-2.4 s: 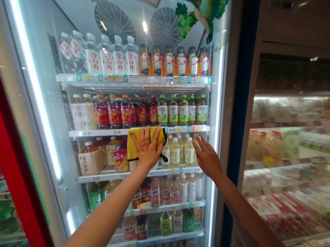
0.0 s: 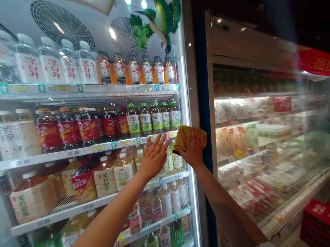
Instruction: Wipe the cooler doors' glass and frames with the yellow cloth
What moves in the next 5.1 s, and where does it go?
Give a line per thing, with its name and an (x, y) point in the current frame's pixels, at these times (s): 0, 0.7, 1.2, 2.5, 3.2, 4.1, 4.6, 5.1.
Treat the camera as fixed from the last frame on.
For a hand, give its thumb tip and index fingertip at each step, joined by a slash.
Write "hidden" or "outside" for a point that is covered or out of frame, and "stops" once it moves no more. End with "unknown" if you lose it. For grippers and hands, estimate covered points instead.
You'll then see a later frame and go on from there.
yellow cloth with black trim: (191, 140) (193, 144) (192, 134) (185, 114) (179, 133) (162, 130) (152, 127) (142, 122)
left hand: (165, 153)/(171, 139) (165, 146)/(170, 134) (165, 147)/(168, 134) (165, 147)/(165, 133) (160, 150)/(160, 136) (110, 161)/(108, 147) stops
right hand: (177, 147)/(181, 133) (185, 148)/(183, 136) (185, 139)/(181, 129) (177, 119)/(174, 108) (172, 138)/(166, 129) (153, 135)/(149, 124) (143, 133)/(139, 120) (135, 128)/(128, 116)

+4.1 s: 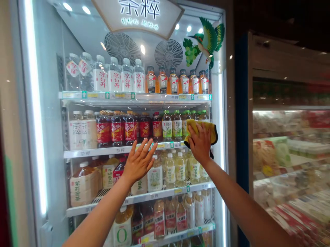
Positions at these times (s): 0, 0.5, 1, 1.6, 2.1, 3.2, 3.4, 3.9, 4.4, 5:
yellow cloth with black trim: (201, 134) (193, 131) (185, 125) (170, 133) (178, 151) (155, 150) (164, 145) (151, 157) (146, 156) (146, 145)
left hand: (154, 158)/(157, 145) (155, 158)/(157, 145) (156, 159)/(157, 145) (155, 159)/(152, 144) (152, 158)/(148, 144) (111, 160)/(104, 147) (111, 161)/(103, 148) stops
right hand: (191, 138)/(189, 127) (183, 135)/(181, 123) (176, 130)/(172, 119) (164, 140)/(156, 129) (171, 157)/(166, 145) (148, 157)/(142, 146) (154, 151)/(150, 138) (143, 162)/(136, 149) (137, 162)/(131, 150) (134, 155)/(129, 141)

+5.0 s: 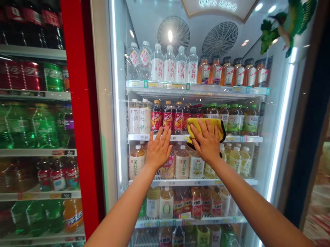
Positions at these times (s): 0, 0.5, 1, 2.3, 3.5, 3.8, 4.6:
yellow cloth with black trim: (206, 132) (201, 139) (187, 139) (149, 139) (129, 135) (125, 144) (121, 132)
left hand: (170, 145)/(171, 130) (170, 144)/(170, 131) (140, 152)/(141, 136) (129, 155)/(124, 142) (110, 165)/(98, 150) (106, 165)/(94, 150) (103, 156)/(92, 138)
right hand: (192, 139)/(189, 126) (187, 147)/(184, 134) (175, 147)/(170, 136) (140, 148)/(132, 136) (122, 149)/(108, 140) (117, 155)/(103, 150) (111, 141)/(98, 132)

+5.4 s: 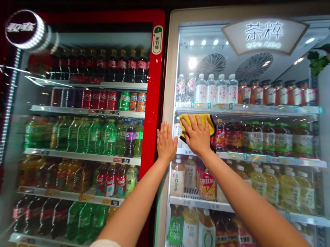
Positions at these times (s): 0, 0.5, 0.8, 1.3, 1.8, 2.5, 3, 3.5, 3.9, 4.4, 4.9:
yellow cloth with black trim: (197, 127) (208, 124) (204, 130) (207, 131) (222, 135) (248, 133) (260, 131) (265, 130) (262, 126) (270, 129) (288, 128)
left hand: (176, 138)/(170, 124) (178, 140)/(177, 126) (179, 140)/(180, 126) (179, 139)/(180, 126) (180, 139)/(180, 125) (223, 136)/(227, 122) (223, 136)/(229, 122) (223, 136)/(229, 122) (222, 136)/(229, 121) (220, 135)/(229, 120) (255, 141)/(266, 128)
right hand: (184, 134)/(181, 121) (193, 130)/(192, 116) (193, 136)/(190, 124) (196, 136)/(194, 123) (211, 140)/(209, 126) (235, 138)/(231, 126) (244, 133)/(245, 120) (249, 133)/(250, 119) (248, 130)/(247, 117) (255, 135)/(253, 121) (270, 133)/(268, 119)

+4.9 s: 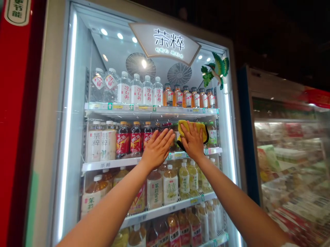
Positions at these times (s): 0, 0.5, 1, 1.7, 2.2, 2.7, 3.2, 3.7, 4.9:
yellow cloth with black trim: (193, 133) (200, 133) (203, 131) (216, 133) (218, 128) (221, 127) (225, 119) (236, 150) (234, 126)
left hand: (169, 148)/(175, 135) (180, 146)/(181, 130) (181, 146)/(182, 129) (182, 146)/(180, 130) (181, 146)/(180, 130) (192, 148)/(198, 136) (208, 142)/(212, 129) (219, 141)/(224, 129) (220, 139)/(224, 126)
right hand: (183, 138)/(180, 126) (190, 138)/(188, 127) (193, 134)/(193, 121) (208, 130)/(213, 121) (209, 128)/(211, 118) (213, 128)/(212, 118) (216, 121)/(214, 111) (229, 152)/(227, 141) (227, 129)/(223, 120)

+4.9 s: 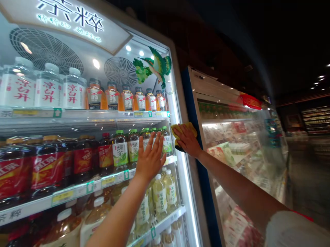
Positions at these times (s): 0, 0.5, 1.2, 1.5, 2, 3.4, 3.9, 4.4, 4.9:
yellow cloth with black trim: (184, 134) (177, 132) (182, 125) (167, 132) (161, 127) (128, 132) (93, 137) (75, 129) (69, 120)
left hand: (166, 154)/(166, 136) (163, 156)/(164, 139) (136, 150)/(140, 132) (135, 151)/(138, 131) (135, 151)/(136, 132) (9, 175)/outside (11, 178)/(1, 145) (9, 179)/(6, 146) outside
right hand: (177, 138)/(173, 128) (171, 137)/(167, 126) (173, 127)/(170, 117) (156, 139)/(154, 126) (149, 131)/(148, 119) (111, 136)/(109, 121) (73, 150)/(67, 132) (50, 145)/(44, 126) (37, 126)/(40, 107)

